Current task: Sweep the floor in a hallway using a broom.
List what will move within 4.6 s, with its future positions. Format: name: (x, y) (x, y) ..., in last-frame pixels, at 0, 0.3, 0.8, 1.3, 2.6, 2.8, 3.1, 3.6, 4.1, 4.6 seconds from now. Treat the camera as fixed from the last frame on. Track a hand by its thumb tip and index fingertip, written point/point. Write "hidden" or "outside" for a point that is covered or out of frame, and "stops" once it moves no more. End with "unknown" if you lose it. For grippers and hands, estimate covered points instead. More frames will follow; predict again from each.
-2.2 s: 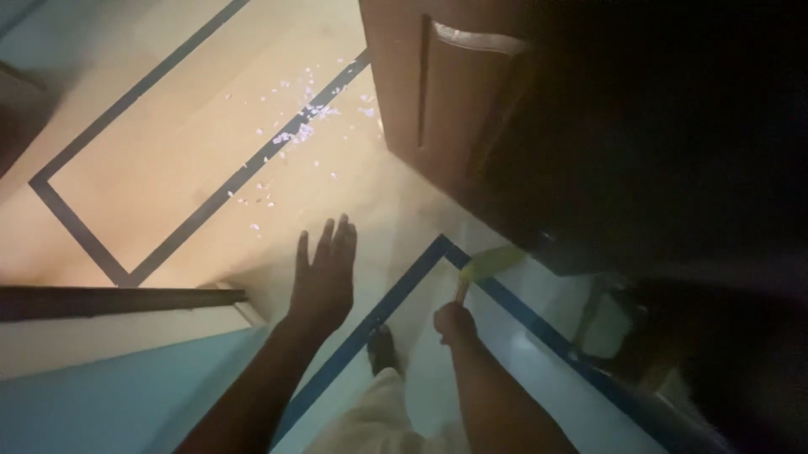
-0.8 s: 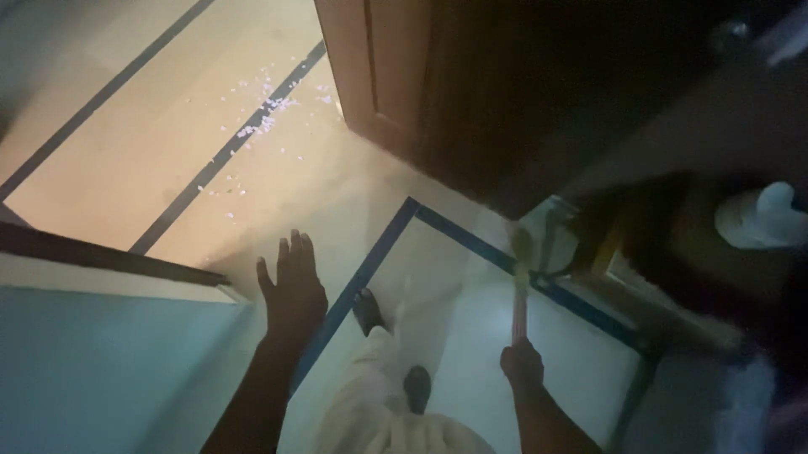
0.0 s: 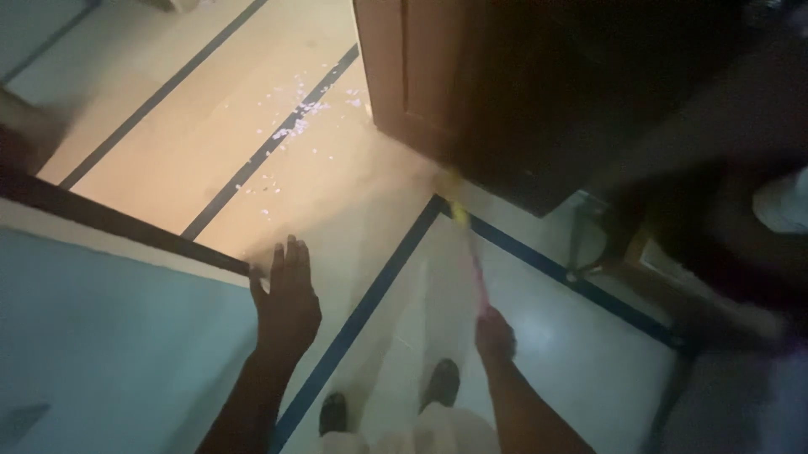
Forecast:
broom with pink handle and yellow bristles: (470, 242) (552, 326) (449, 268) (426, 210) (366, 246) (309, 251) (203, 299) (159, 310) (303, 238) (226, 279)
left hand: (304, 293)/(300, 246) (314, 283)/(312, 237) (291, 275)/(308, 227) (287, 275)/(308, 233) (158, 268)/(165, 221) (116, 248)/(114, 197) (26, 245)/(23, 193) outside outside outside
right hand: (479, 314)/(484, 313) (519, 358)/(527, 368) (443, 311)/(446, 321) (424, 277)/(427, 285) (367, 314)/(376, 311) (307, 329)/(317, 331) (240, 357)/(254, 352) (210, 329)/(214, 321) (326, 267)/(336, 270) (280, 313)/(288, 298)

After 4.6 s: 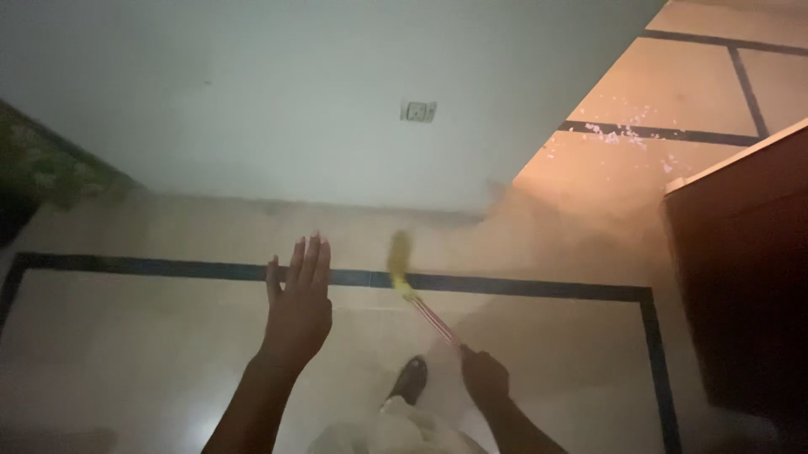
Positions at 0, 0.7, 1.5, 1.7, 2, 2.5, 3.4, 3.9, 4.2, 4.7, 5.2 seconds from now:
broom with pink handle and yellow bristles: (417, 303) (499, 274) (515, 341) (525, 306) (442, 351) (528, 320) (461, 277) (487, 253) (539, 278) (580, 219) (639, 344)
left hand: (313, 294)/(320, 242) (322, 335)/(318, 278) (346, 375)/(353, 315) (363, 374)/(366, 313) (368, 358)/(373, 303) (394, 342)/(410, 286) (402, 267)/(418, 214) (423, 245)/(437, 191) (454, 243)/(469, 192) (492, 268)/(506, 213) (516, 260)/(547, 210)
right hand: (467, 359)/(471, 345) (531, 338)/(537, 330) (551, 377)/(561, 382) (552, 368)/(558, 372) (532, 388)/(531, 379) (554, 374)/(557, 380) (509, 323)/(506, 304) (574, 303)/(565, 284) (597, 299)/(591, 289) (621, 319)/(639, 312) (615, 402)/(621, 393)

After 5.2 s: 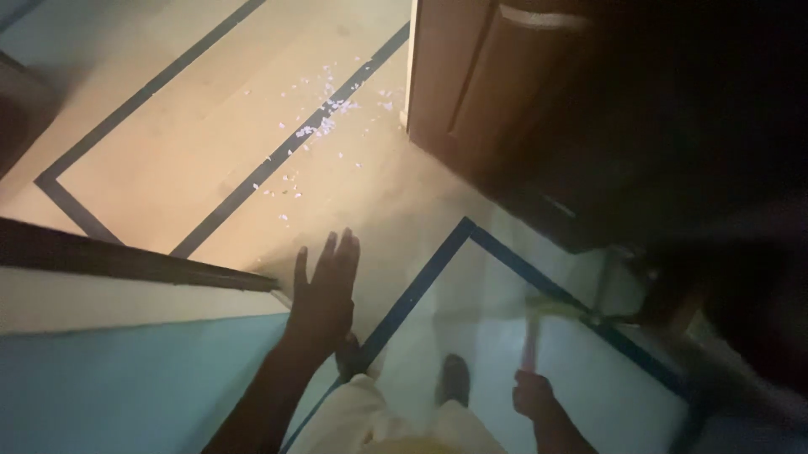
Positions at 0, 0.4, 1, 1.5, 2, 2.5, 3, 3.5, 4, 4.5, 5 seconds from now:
broom with pink handle and yellow bristles: (533, 330) (405, 267) (505, 296) (412, 226) (371, 169) (394, 191) (347, 233) (366, 265) (360, 218) (397, 163) (291, 234)
pile of small paper scraps: (323, 124) (323, 124) (323, 124) (323, 124) (284, 126) (326, 137) (326, 137) (326, 137) (326, 137) (334, 136) (356, 124)
left hand: (331, 296)/(348, 241) (301, 297)/(323, 250) (272, 280)/(283, 227) (222, 334)/(217, 274) (225, 362)/(198, 305) (256, 443)/(222, 385) (267, 429)/(225, 385) (279, 413)/(231, 386) (298, 325)/(249, 295) (288, 308)/(240, 277) (240, 326)/(187, 295)
right hand: (517, 393)/(523, 382) (435, 351)/(439, 334) (497, 351)/(502, 350) (420, 278)/(427, 274) (400, 210)/(402, 212) (427, 218)/(429, 220) (425, 255)/(422, 244) (422, 260)/(422, 250) (440, 190)/(451, 198) (450, 172)/(455, 173) (379, 215)/(371, 211)

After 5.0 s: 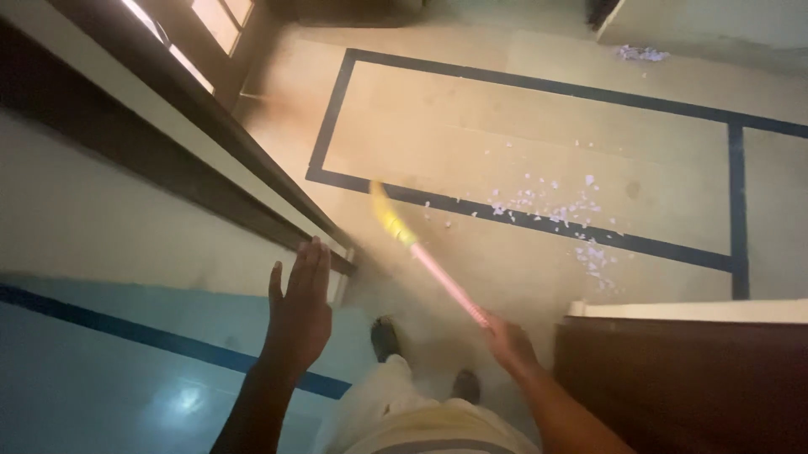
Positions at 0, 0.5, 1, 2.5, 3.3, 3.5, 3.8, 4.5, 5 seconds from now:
broom with pink handle and yellow bristles: (420, 253) (425, 270) (464, 242) (415, 90) (328, 26) (306, 14) outside (291, 31) (385, 64)
left hand: (320, 302)/(321, 250) (294, 265)/(310, 212) (311, 248)/(330, 193) (349, 59)/outside outside outside outside outside outside
right hand: (486, 324)/(484, 311) (458, 316)/(462, 331) (485, 325)/(492, 311) (475, 130)/(478, 119) (374, 48)/(382, 49) (352, 37)/(360, 39) (326, 33)/(334, 31) (312, 59)/(318, 64) (388, 91)/(395, 99)

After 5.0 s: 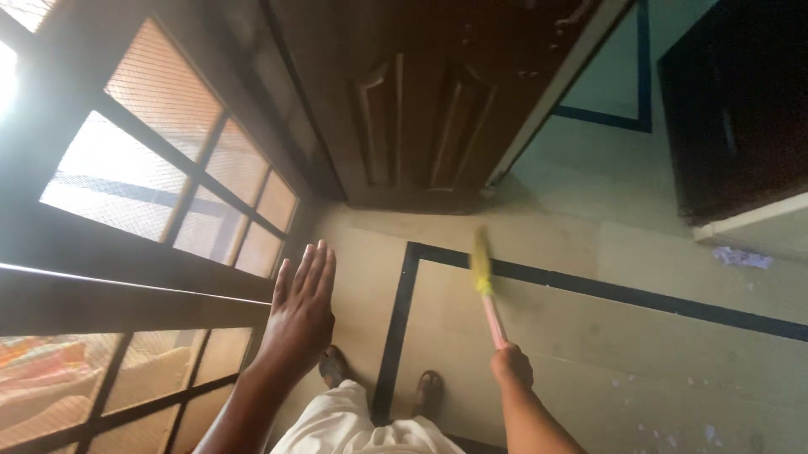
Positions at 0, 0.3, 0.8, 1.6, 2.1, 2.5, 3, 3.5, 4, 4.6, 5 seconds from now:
broom with pink handle and yellow bristles: (489, 303) (481, 289) (340, 323) (407, 340) (527, 350) (456, 299) (324, 360) (276, 380) (283, 361) outside outside
left hand: (317, 312)/(328, 251) (322, 326)/(330, 263) (291, 340)/(297, 281) (288, 347)/(302, 280) (362, 358)/(363, 300) (345, 367)/(338, 311) (206, 403)/(177, 351) (142, 453)/(94, 407) outside outside outside
right hand: (502, 350)/(505, 350) (492, 364)/(497, 357) (401, 370)/(401, 357) (447, 391)/(447, 392) (547, 399)/(551, 396) (486, 366)/(488, 361) (405, 358)/(404, 350) (361, 318)/(341, 322) (322, 303)/(314, 301) (394, 383)/(387, 389) (370, 445)/outside

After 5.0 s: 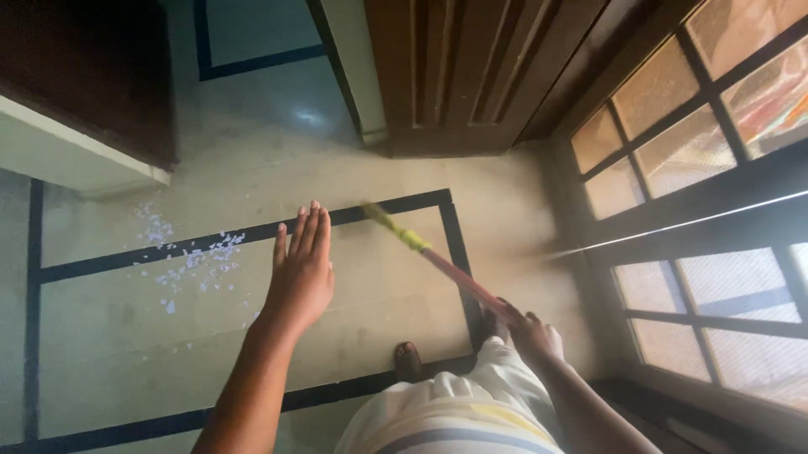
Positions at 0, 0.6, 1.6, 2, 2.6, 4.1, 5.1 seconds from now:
broom with pink handle and yellow bristles: (432, 256) (538, 216) (445, 227) (525, 209) (404, 186) (436, 242) (431, 280)
brown paneled wooden door: (473, 69) (473, 69) (473, 69) (473, 69) (473, 69) (462, 17) (483, 9)
left hand: (322, 261)/(321, 211) (333, 273)/(309, 222) (321, 239)/(300, 190) (328, 230)/(309, 184) (323, 175)/(291, 132) (386, 103)/(341, 76) (457, 141)/(445, 129)
right hand: (505, 329)/(500, 311) (562, 259)/(566, 258) (535, 253)/(531, 247) (567, 248)/(569, 246) (448, 198)/(448, 197) (450, 222)/(462, 217) (480, 286)/(489, 271)

